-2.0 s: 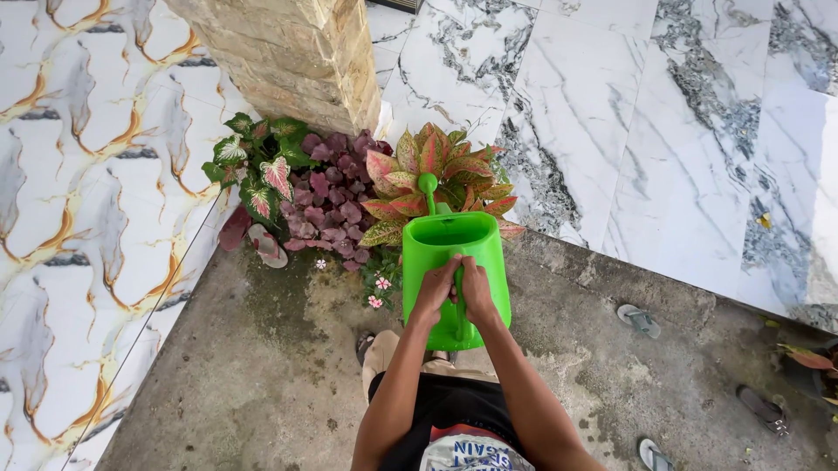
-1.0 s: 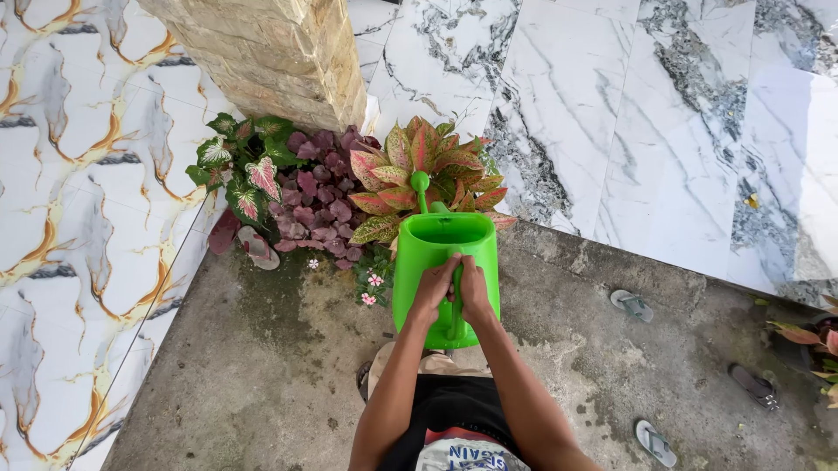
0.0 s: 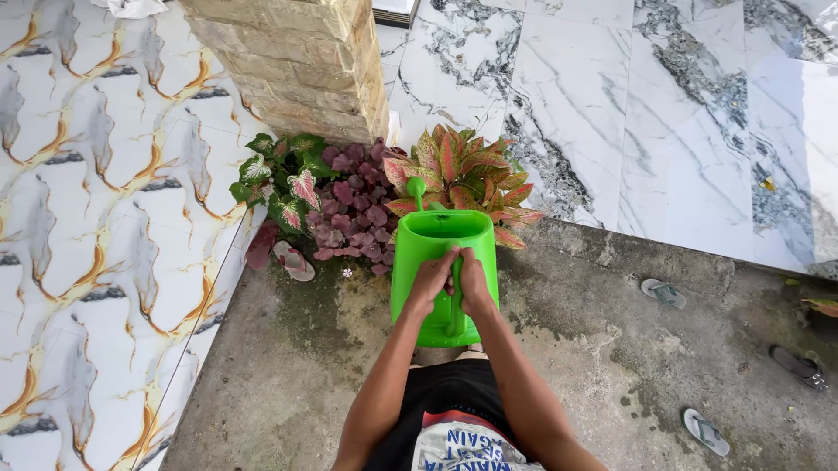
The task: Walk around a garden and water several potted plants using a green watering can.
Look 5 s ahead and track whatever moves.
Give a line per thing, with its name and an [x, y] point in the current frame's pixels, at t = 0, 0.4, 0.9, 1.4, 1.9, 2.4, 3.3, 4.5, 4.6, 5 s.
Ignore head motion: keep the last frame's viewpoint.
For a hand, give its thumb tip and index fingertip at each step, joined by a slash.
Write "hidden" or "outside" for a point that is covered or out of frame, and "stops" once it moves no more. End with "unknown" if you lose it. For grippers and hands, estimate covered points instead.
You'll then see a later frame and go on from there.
green watering can: [444, 268] [426, 272] [471, 255] [499, 230] [527, 223] [518, 231] [566, 278] [547, 244] [545, 243] [523, 241]
left hand: [455, 248]/[453, 274] [437, 258]/[438, 283] [483, 243]/[478, 269] [507, 214]/[505, 237] [525, 207]/[525, 230] [515, 217]/[515, 240] [567, 260]/[567, 286] [550, 226]/[553, 248] [547, 227]/[551, 249] [523, 228]/[525, 250]
right hand: [464, 247]/[450, 265] [447, 255]/[432, 273] [493, 243]/[476, 257] [516, 212]/[503, 230] [535, 205]/[522, 222] [525, 212]/[514, 232] [579, 258]/[566, 276] [557, 223]/[551, 241] [554, 223]/[549, 243] [531, 224]/[524, 245]

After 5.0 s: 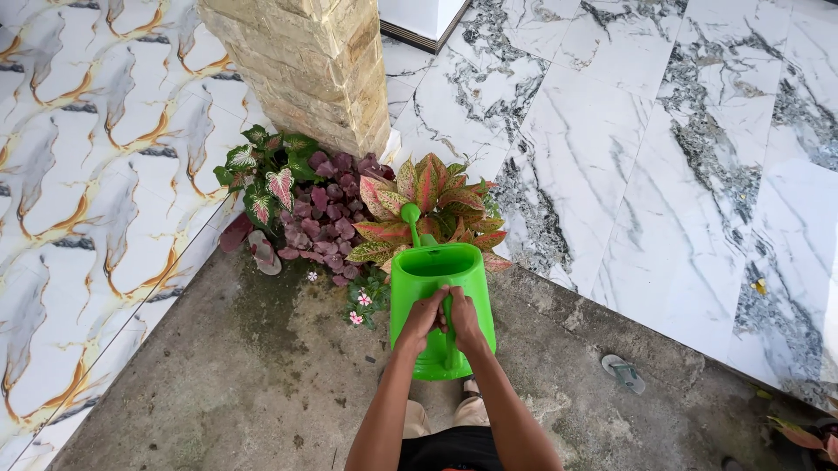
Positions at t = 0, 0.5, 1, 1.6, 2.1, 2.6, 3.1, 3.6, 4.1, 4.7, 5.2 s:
green watering can: [441, 301] [433, 299] [449, 302] [497, 313] [507, 300] [470, 307] [456, 301] [441, 307] [447, 299] [476, 278] [487, 260]
left hand: [444, 288]/[442, 311] [438, 284]/[433, 307] [455, 289]/[452, 311] [496, 296]/[493, 319] [506, 285]/[505, 308] [468, 291]/[469, 314] [457, 285]/[455, 308] [444, 290]/[437, 311] [450, 283]/[448, 303] [477, 262]/[473, 285] [489, 245]/[491, 268]
right hand: [454, 285]/[442, 305] [447, 283]/[433, 301] [464, 288]/[452, 306] [505, 294]/[495, 316] [514, 283]/[504, 303] [477, 288]/[467, 306] [468, 284]/[454, 304] [455, 291]/[439, 311] [459, 284]/[444, 299] [486, 259]/[476, 277] [498, 241]/[491, 261]

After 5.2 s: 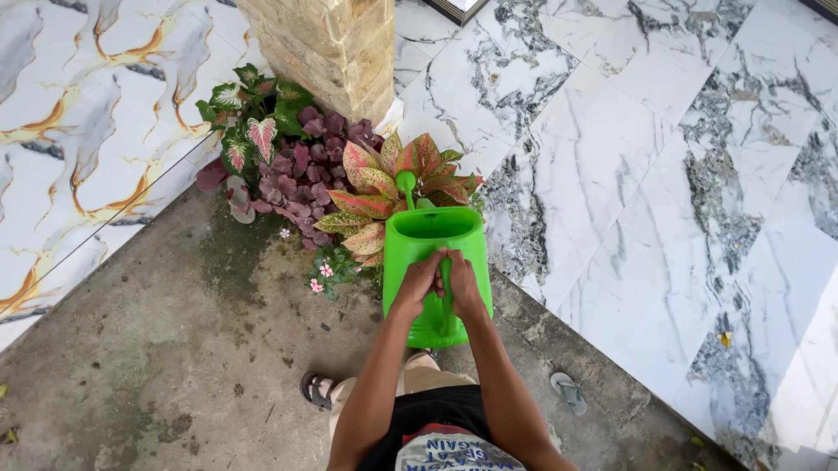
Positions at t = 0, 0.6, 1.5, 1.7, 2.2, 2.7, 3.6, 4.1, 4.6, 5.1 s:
green watering can: [436, 266] [350, 277] [234, 283] [250, 249] [278, 191] [257, 166] [123, 101] [127, 97] [102, 77] [112, 101]
left hand: [442, 250]/[439, 274] [354, 265]/[355, 290] [243, 269]/[244, 296] [259, 235]/[258, 261] [285, 175]/[283, 198] [263, 153]/[258, 174] [132, 92]/[123, 114] [134, 83]/[125, 105] [114, 67]/[100, 84] [120, 99]/[109, 114]
right hand: [452, 249]/[440, 267] [367, 261]/[357, 283] [258, 266]/[247, 289] [271, 234]/[259, 255] [293, 176]/[282, 194] [273, 156]/[261, 174] [141, 96]/[125, 107] [138, 83]/[120, 97] [121, 72]/[102, 81] [124, 104]/[105, 110]

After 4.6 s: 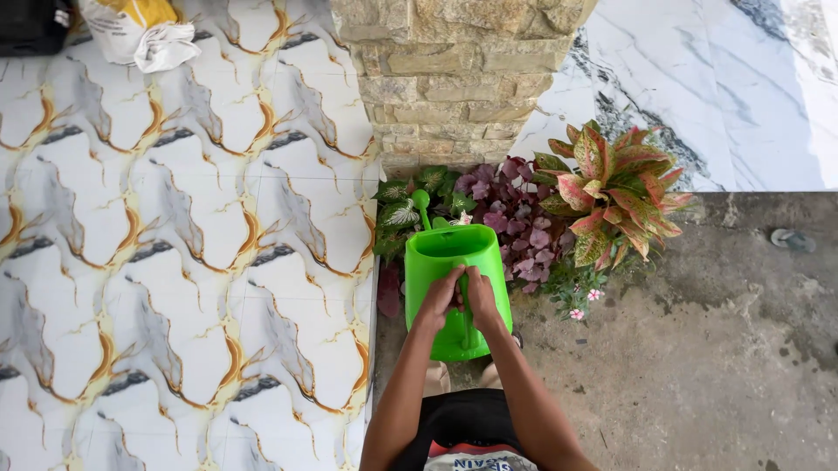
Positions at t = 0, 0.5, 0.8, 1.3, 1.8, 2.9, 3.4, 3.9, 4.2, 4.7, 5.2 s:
green watering can: [457, 283] [500, 294] [531, 312] [579, 351] [552, 291] [646, 335] [789, 448] outside outside outside outside
left hand: [461, 266]/[459, 289] [509, 286]/[504, 307] [542, 302]/[534, 322] [588, 333]/[578, 353] [565, 275]/[551, 295] [678, 340]/[648, 350] [813, 460]/[770, 460] outside outside outside outside
right hand: [472, 265]/[459, 285] [520, 289]/[504, 306] [552, 306]/[532, 320] [598, 337]/[578, 348] [575, 280]/[552, 293] [685, 350]/[657, 347] [811, 469]/[774, 454] outside outside outside outside

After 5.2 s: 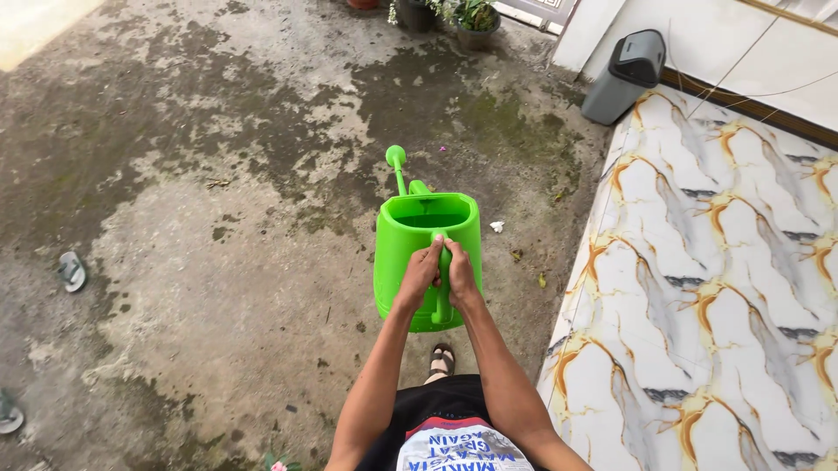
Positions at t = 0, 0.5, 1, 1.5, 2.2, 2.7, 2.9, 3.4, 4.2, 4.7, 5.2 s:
green watering can: [428, 253] [503, 185] [483, 78] [489, 24] outside outside outside outside outside outside outside
left hand: [438, 238]/[444, 263] [512, 172]/[519, 192] [494, 63]/[497, 83] [500, 11]/[502, 29] outside outside outside outside outside outside outside
right hand: [450, 238]/[436, 250] [521, 175]/[506, 181] [502, 67]/[487, 76] [507, 15]/[494, 24] outside outside outside outside outside outside outside

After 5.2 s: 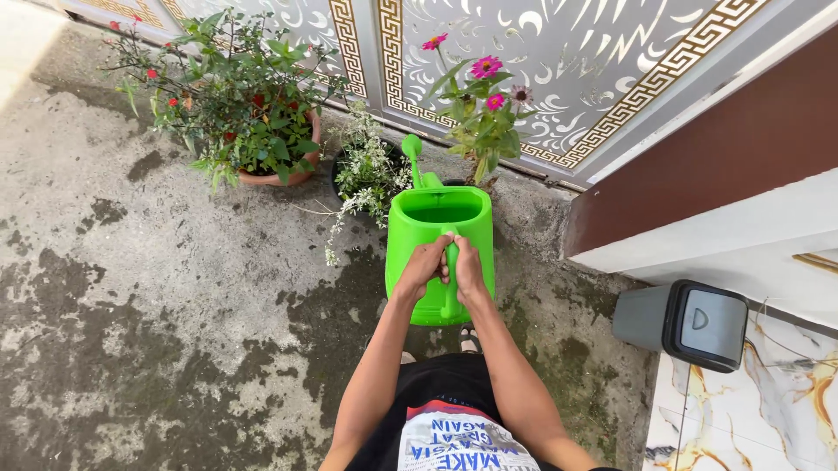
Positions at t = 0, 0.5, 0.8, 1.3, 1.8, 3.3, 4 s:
green watering can: [440, 246] [406, 260] [391, 242] [388, 202] [414, 175] [342, 182] [346, 210]
left hand: [448, 235]/[444, 260] [411, 241]/[405, 266] [401, 227]/[397, 253] [390, 183]/[390, 208] [408, 161]/[412, 182] [343, 164]/[344, 188] [353, 190]/[346, 215]
right hand: [459, 235]/[446, 256] [420, 242]/[407, 260] [411, 228]/[398, 247] [399, 181]/[390, 201] [416, 154]/[409, 171] [348, 161]/[339, 176] [355, 189]/[343, 204]

